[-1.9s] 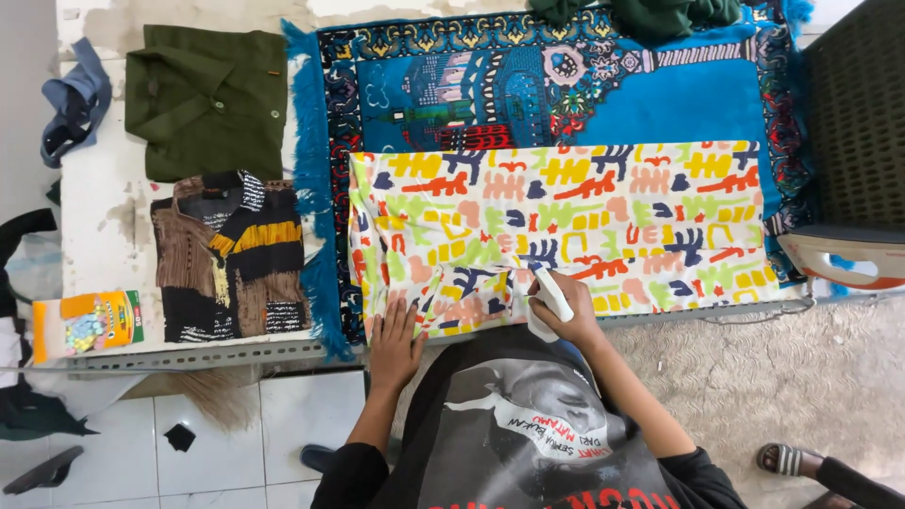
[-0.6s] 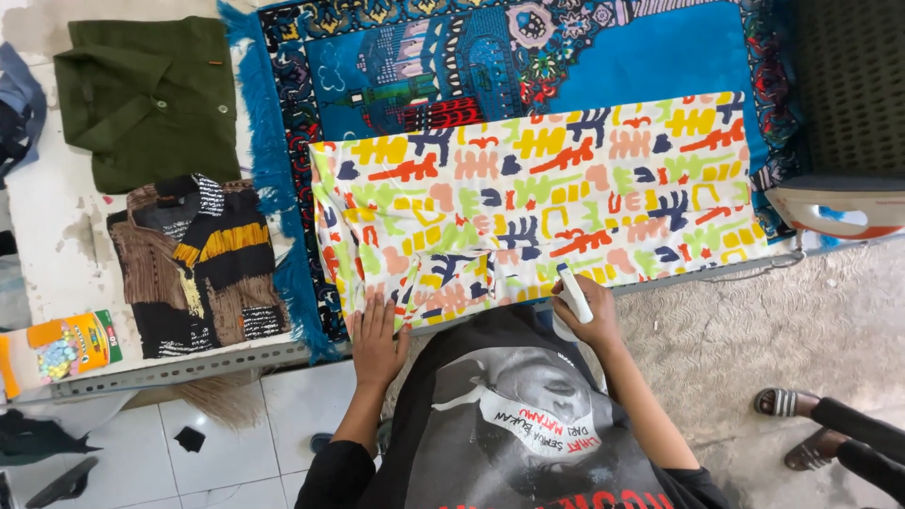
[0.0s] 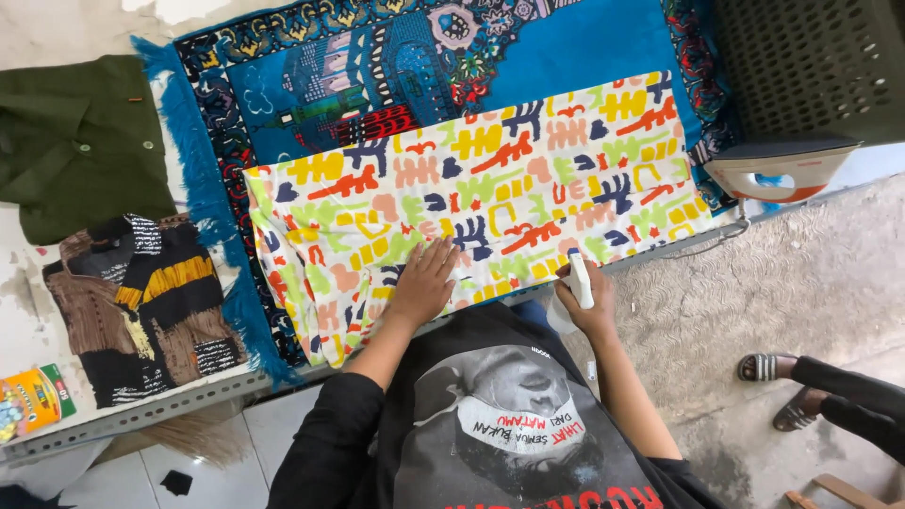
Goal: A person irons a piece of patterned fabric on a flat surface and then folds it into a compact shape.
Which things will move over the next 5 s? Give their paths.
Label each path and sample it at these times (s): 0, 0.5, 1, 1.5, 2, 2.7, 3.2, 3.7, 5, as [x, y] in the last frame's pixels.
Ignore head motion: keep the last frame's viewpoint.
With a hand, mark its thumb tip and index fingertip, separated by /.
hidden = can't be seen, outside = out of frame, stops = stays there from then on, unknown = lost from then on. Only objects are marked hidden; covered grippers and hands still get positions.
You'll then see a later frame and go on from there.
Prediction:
white spray bottle: [570, 294] [622, 266] [641, 252] [573, 273] [518, 293] [728, 139] [731, 69] [739, 68] [739, 68]
left hand: [454, 280]/[460, 248] [470, 279]/[467, 249] [472, 274]/[468, 246] [460, 291]/[455, 261] [403, 315]/[384, 290] [408, 308]/[394, 286] [537, 248]/[539, 225] [543, 228]/[542, 222] [566, 242]/[549, 211]
right hand: [558, 283]/[563, 273] [614, 250]/[624, 239] [635, 235]/[643, 229] [553, 275]/[555, 262] [498, 300]/[497, 285] [728, 122]/[754, 98] [734, 46]/[762, 50] [652, 199]/[648, 186] [742, 189]/[780, 183]

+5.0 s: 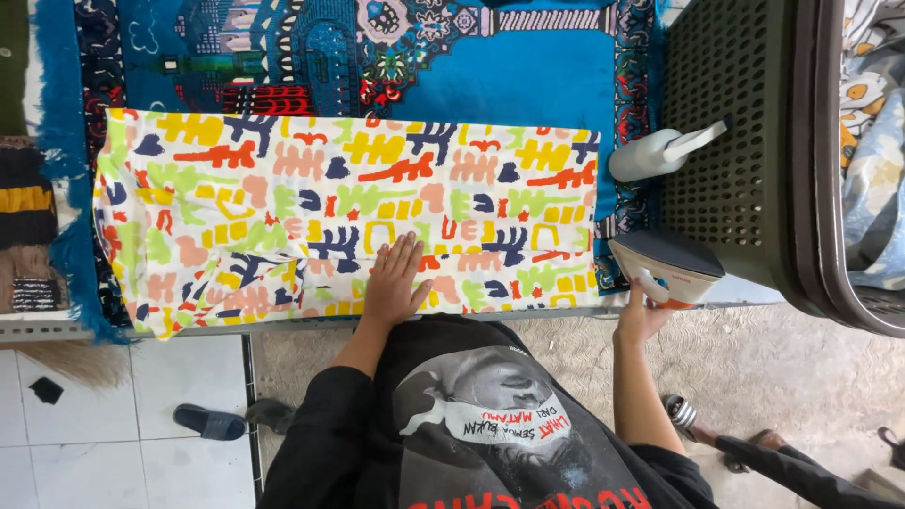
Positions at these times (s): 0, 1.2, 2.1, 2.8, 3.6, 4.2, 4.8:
orange and white iron: [665, 271] [389, 186] [407, 189] [465, 227] [446, 158] [464, 201] [474, 196]
left hand: [433, 280]/[425, 243] [371, 221]/[360, 191] [372, 222]/[362, 192] [373, 225]/[360, 194] [421, 244]/[416, 210] stops
right hand: [628, 278]/[666, 284] [394, 206]/[410, 195] [413, 208]/[433, 203] [471, 240]/[490, 241] [445, 165]/[464, 168] [465, 215]/[487, 219] [475, 209]/[496, 215]

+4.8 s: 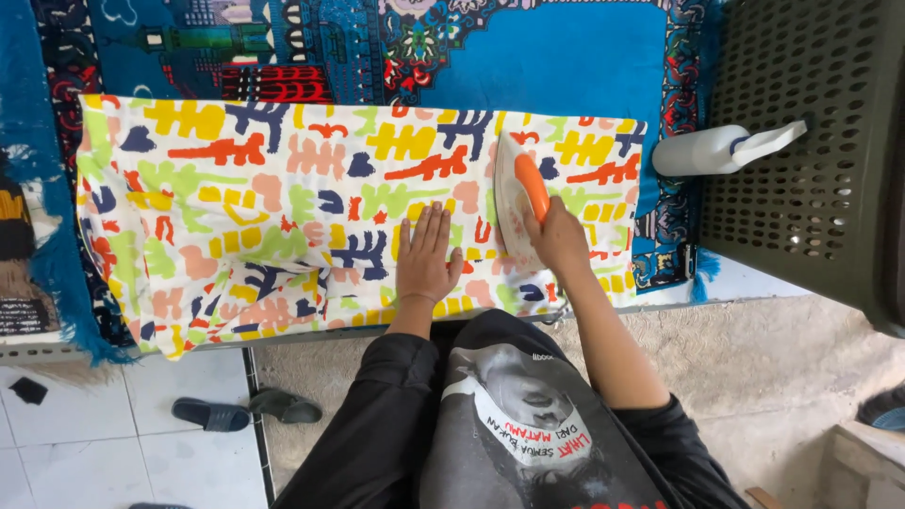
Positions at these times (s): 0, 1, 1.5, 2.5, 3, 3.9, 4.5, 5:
orange and white iron: [520, 198] [558, 173] [577, 203] [593, 221] [604, 157] [629, 174] [631, 217] [599, 227]
right hand: [522, 214]/[543, 218] [557, 180]/[576, 187] [582, 212]/[601, 217] [597, 235]/[612, 241] [606, 162]/[623, 169] [637, 183]/[652, 188] [639, 232]/[654, 237] [603, 250]/[616, 247]

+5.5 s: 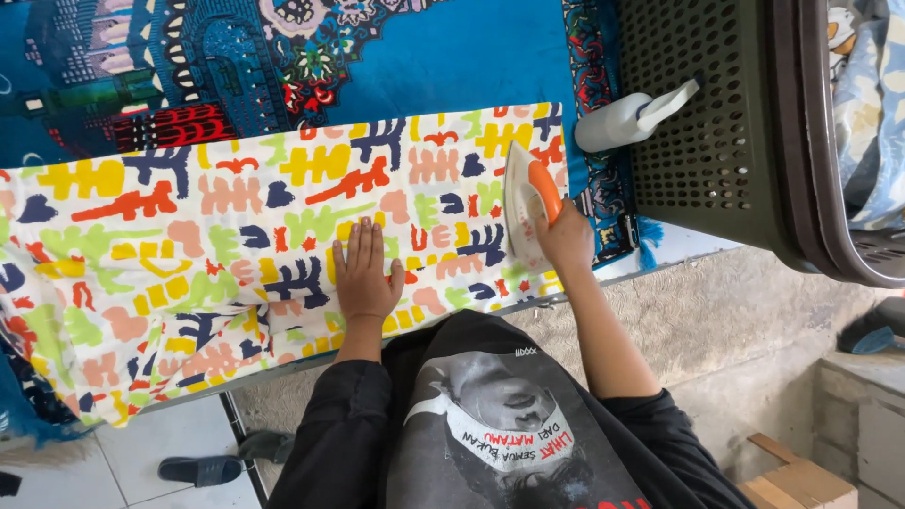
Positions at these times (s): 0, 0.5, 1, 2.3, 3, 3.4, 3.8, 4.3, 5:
orange and white iron: [532, 204] [552, 139] [468, 155] [78, 202] [310, 163] [233, 173] [69, 198] [315, 211] [290, 282]
left hand: [395, 260]/[379, 225] [395, 261]/[378, 224] [393, 262]/[377, 224] [109, 286]/[56, 258] [101, 286]/[50, 259] [99, 286]/[50, 260] [105, 287]/[56, 260] [108, 286]/[55, 262] [114, 281]/[64, 255]
right hand: [537, 220]/[552, 217] [557, 148]/[567, 144] [480, 167]/[483, 144] [85, 214]/[92, 185] [314, 176]/[326, 152] [251, 187]/[255, 161] [91, 209]/[93, 183] [328, 228]/[336, 201] [305, 311]/[316, 281]

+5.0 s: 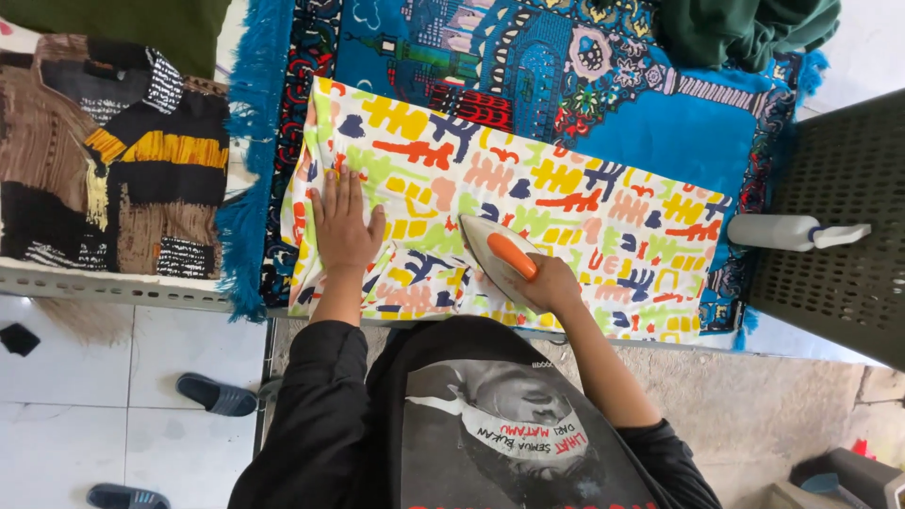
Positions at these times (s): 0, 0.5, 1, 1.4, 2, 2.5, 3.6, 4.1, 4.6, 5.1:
orange and white iron: [502, 259] [525, 196] [676, 229] [654, 227] [445, 213] [408, 229] [392, 184] [545, 239] [694, 356] [750, 307]
left hand: [379, 207]/[356, 172] [377, 206]/[355, 170] [377, 205]/[355, 170] [377, 202]/[352, 167] [387, 293]/[380, 286] [397, 308]/[398, 308] [348, 313]/[321, 298] [349, 312]/[325, 299] [315, 303]/[299, 300] [355, 308]/[336, 305]
right hand: [513, 287]/[519, 265] [541, 211]/[556, 194] [696, 223]/[704, 237] [673, 237]/[676, 247] [461, 236]/[456, 220] [429, 248]/[417, 231] [400, 208]/[401, 185] [550, 256]/[560, 245] [714, 378]/[723, 381] [780, 324]/[793, 326]

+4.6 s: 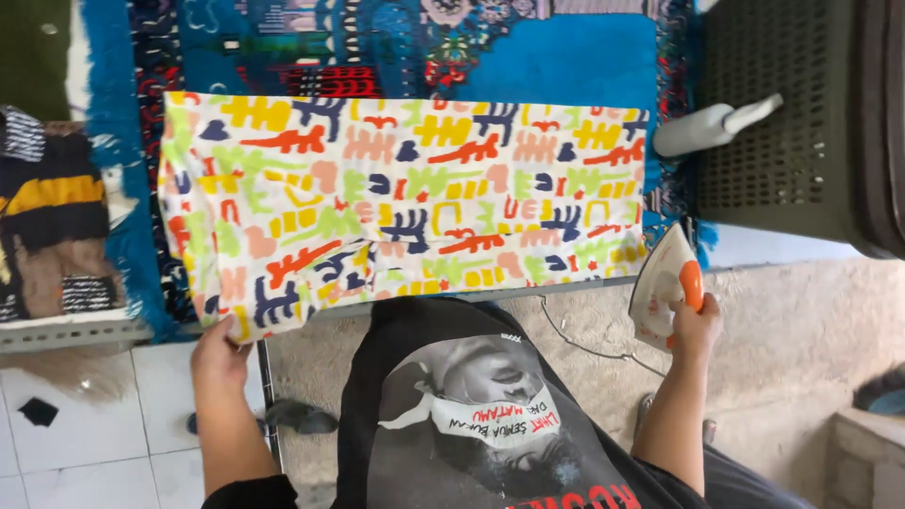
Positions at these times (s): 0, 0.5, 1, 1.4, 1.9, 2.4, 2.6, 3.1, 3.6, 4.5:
orange and white iron: [666, 286] [708, 219] [695, 232] [685, 235] stops
colorful patterned fabric: [403, 201] [416, 196] [448, 198] [431, 194] [412, 189] [403, 183] [413, 186] [416, 183] [416, 183] [435, 196]
left hand: [230, 309]/[223, 310] [261, 304]/[250, 306] [230, 311]/[224, 306] [224, 298]/[223, 284] [207, 285]/[200, 255] [196, 147]/[189, 160] [217, 130]/[203, 132] [233, 212]/[196, 174] [292, 175]/[265, 134] [225, 299]/[223, 305]
right hand: [675, 301]/[687, 303] [724, 225]/[742, 225] [678, 234]/[722, 241] [502, 253]/[524, 235] [333, 267]/[325, 246] [352, 171]/[354, 164] [364, 157]/[374, 157] [336, 180]/[339, 151] [305, 194]/[316, 155] [575, 286]/[596, 277]

